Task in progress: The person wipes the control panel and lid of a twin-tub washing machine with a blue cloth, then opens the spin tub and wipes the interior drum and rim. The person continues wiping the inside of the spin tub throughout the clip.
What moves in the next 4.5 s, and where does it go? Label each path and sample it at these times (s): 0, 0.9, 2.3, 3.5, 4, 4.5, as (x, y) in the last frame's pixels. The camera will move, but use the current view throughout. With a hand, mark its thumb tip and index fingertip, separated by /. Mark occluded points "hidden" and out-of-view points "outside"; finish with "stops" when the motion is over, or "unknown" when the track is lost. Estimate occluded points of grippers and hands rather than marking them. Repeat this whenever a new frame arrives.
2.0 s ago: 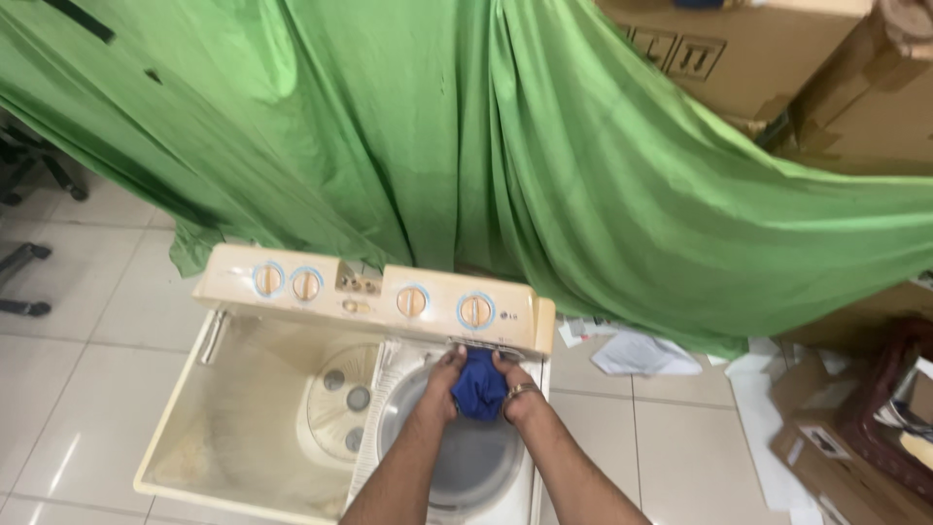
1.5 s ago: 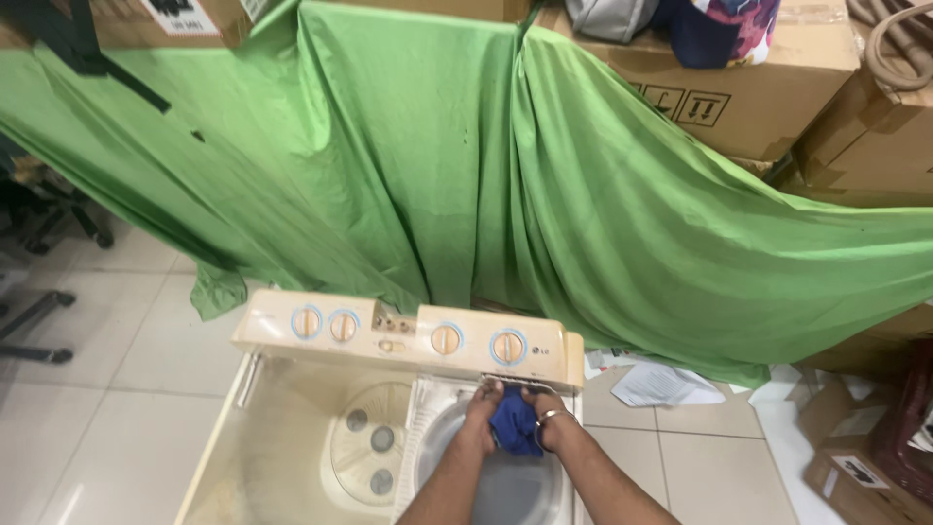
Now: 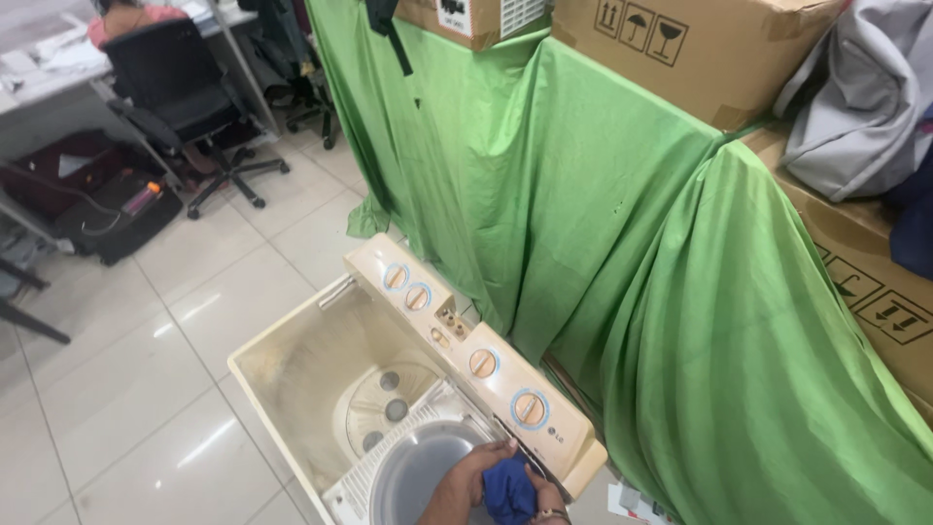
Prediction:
blue cloth: (507, 490) (493, 491) (483, 473) (473, 446) (491, 474) (492, 471)
cream plastic hinge flap: (526, 451) (518, 449) (517, 443) (514, 441) (510, 434) (519, 438)
left hand: (514, 441)/(521, 448) (512, 444)/(515, 445) (480, 437)/(491, 445) (466, 410)/(470, 406) (489, 451)/(494, 438) (485, 433)/(489, 425)
right hand: (523, 450)/(518, 447) (498, 445)/(497, 438) (514, 451)/(509, 439) (495, 445)/(495, 433) (511, 457)/(517, 439) (515, 468)/(502, 457)

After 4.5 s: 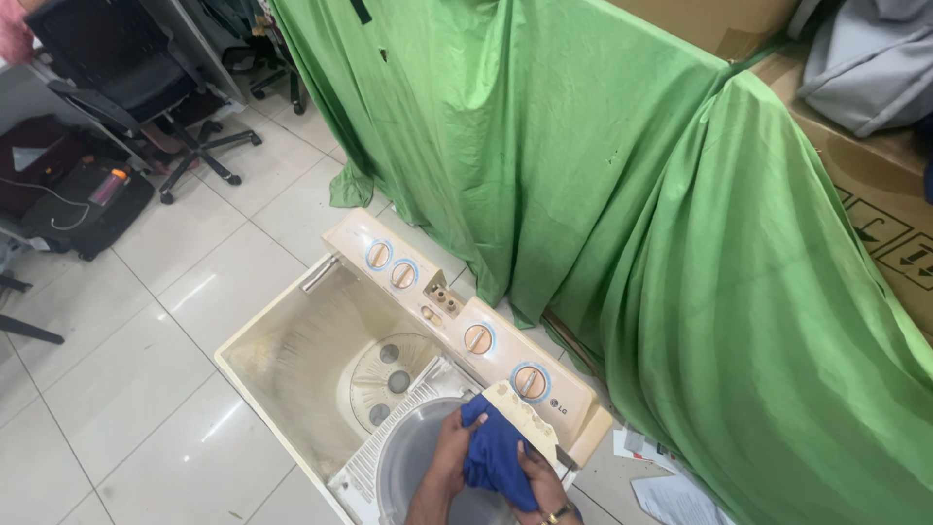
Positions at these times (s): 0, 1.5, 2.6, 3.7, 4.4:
blue cloth: (497, 454) (512, 458) (491, 453) (504, 442) (497, 433)
left hand: (485, 418)/(490, 408) (496, 421)/(501, 416) (485, 415)/(487, 407) (481, 424)/(483, 403) (477, 407)/(479, 388)
right hand: (520, 446)/(507, 435) (540, 459)/(538, 438) (520, 438)/(521, 422) (516, 454)/(521, 431) (505, 447)/(514, 428)

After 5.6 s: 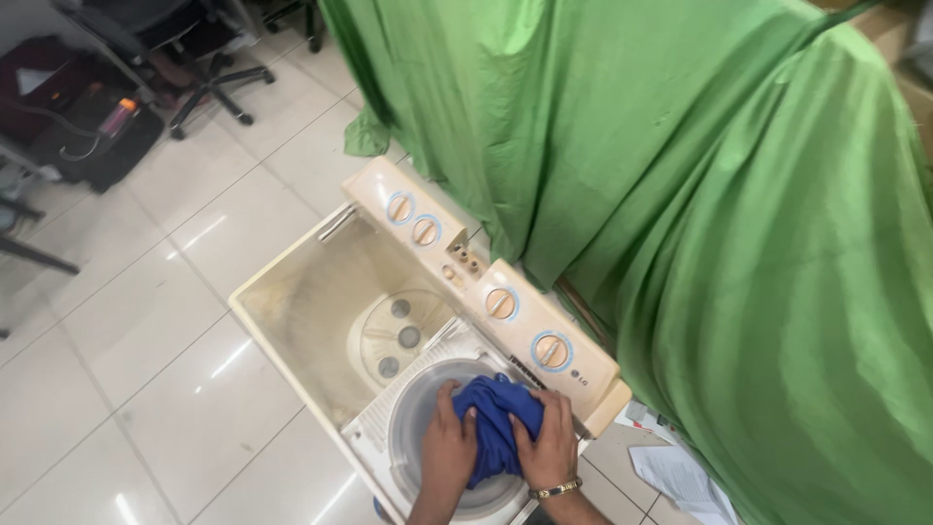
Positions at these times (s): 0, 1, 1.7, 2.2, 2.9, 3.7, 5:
blue cloth: (496, 420) (448, 390) (416, 391) (411, 429) (482, 449) (493, 375) (402, 377)
left hand: (469, 408)/(453, 380) (454, 416)/(440, 384) (408, 412)/(411, 372) (405, 454)/(409, 409) (473, 483)/(485, 436) (486, 395)/(493, 359) (377, 390)/(396, 356)
right hand: (515, 416)/(535, 389) (457, 421)/(454, 384) (410, 412)/(428, 377) (406, 454)/(424, 418) (482, 481)/(507, 448) (487, 398)/(511, 376) (378, 392)/(401, 369)

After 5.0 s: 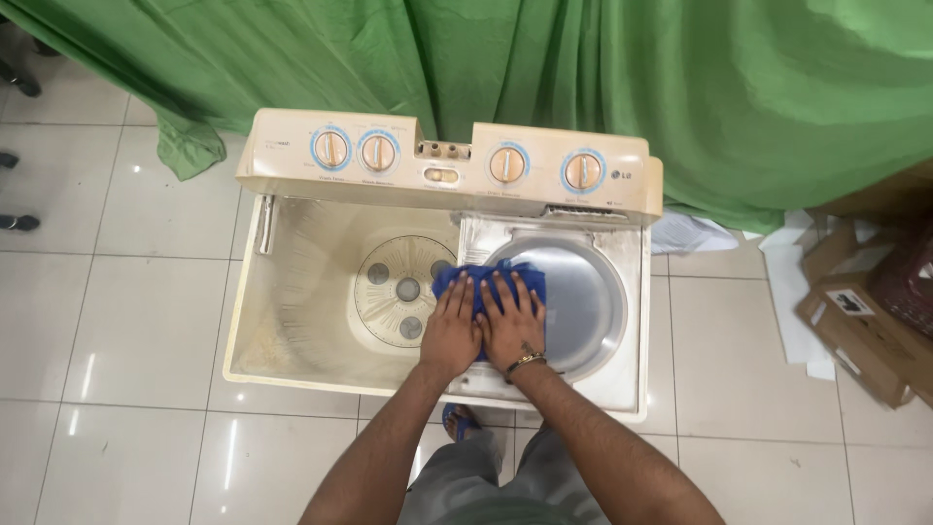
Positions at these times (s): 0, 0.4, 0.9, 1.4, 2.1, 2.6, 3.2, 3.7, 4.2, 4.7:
blue cloth: (488, 292) (488, 345) (504, 377) (525, 386) (605, 377) (622, 300) (615, 309) (545, 391) (533, 395) (573, 396)
left hand: (476, 320)/(467, 282) (464, 376)/(455, 336) (489, 410)/(488, 367) (516, 393)/(528, 360) (604, 410)/(608, 371) (622, 323)/(624, 286) (601, 343)/(598, 298) (534, 396)/(530, 359) (520, 384)/(498, 361) (567, 398)/(554, 362)
right hand: (481, 318)/(483, 286) (470, 370)/(473, 336) (497, 407)/(512, 370) (534, 381)/(539, 367) (616, 402)/(620, 372) (635, 313)/(634, 286) (619, 322)/(620, 296) (553, 400)/(555, 369) (546, 384)/(542, 363) (591, 398)/(583, 368)

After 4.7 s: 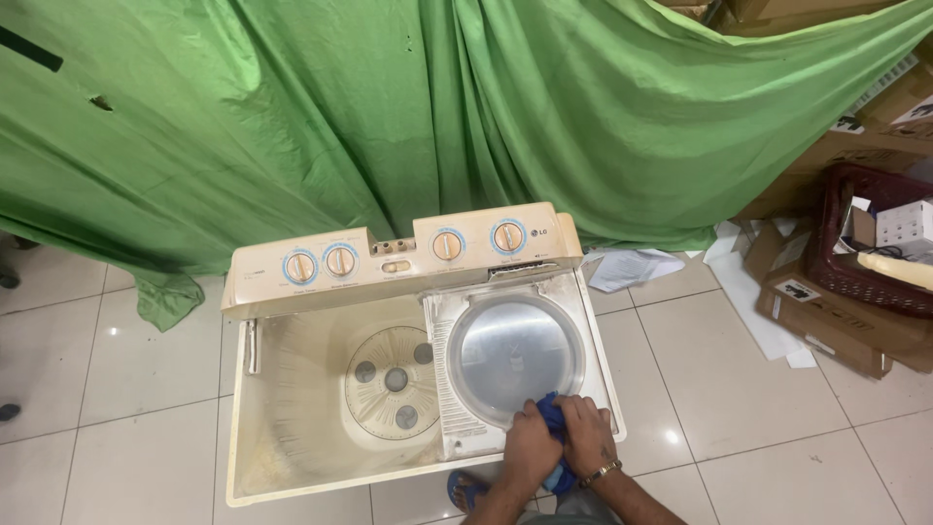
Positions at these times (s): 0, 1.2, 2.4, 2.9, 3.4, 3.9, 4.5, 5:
blue cloth: (554, 432) (544, 255) (492, 223) (513, 220) (450, 253) (485, 318) (568, 300) (504, 235)
translucent round spin tub lid: (515, 359) (501, 259) (522, 228) (507, 231) (507, 233) (510, 256) (510, 256) (510, 234)
left hand: (549, 435)/(531, 405) (534, 289)/(531, 248) (488, 253)/(476, 218) (506, 248)/(499, 208) (448, 279)/(439, 243) (479, 323)/(462, 299) (555, 301)/(543, 282) (499, 257)/(489, 229)
right hand: (570, 429)/(555, 403) (561, 267)/(544, 254) (496, 246)/(485, 211) (518, 239)/(516, 210) (458, 262)/(452, 245) (486, 309)/(474, 294) (564, 289)/(551, 275) (518, 240)/(501, 218)

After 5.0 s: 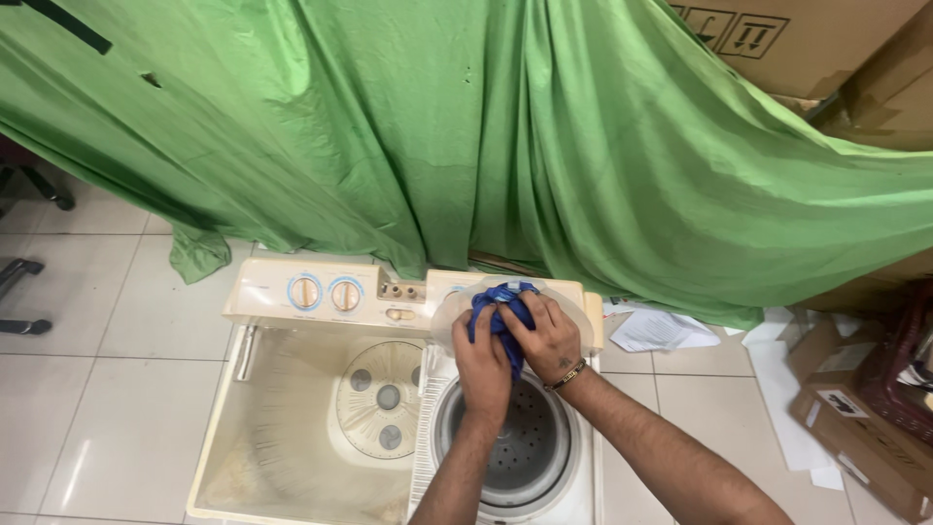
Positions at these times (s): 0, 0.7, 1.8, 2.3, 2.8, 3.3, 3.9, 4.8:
blue cloth: (503, 316) (496, 392) (514, 389) (506, 341) (485, 325) (463, 350) (519, 366) (458, 318)
left hand: (493, 337)/(488, 305) (486, 379)/(480, 352) (468, 359)/(491, 369) (465, 321)/(475, 319) (447, 312)/(457, 304) (445, 339)/(461, 335) (497, 350)/(499, 342) (438, 324)/(441, 313)
right hand: (516, 326)/(502, 301) (512, 374)/(497, 351) (549, 362)/(542, 369) (561, 330)/(555, 323) (515, 300)/(522, 296) (466, 334)/(483, 341) (548, 360)/(554, 357) (474, 295)/(492, 303)

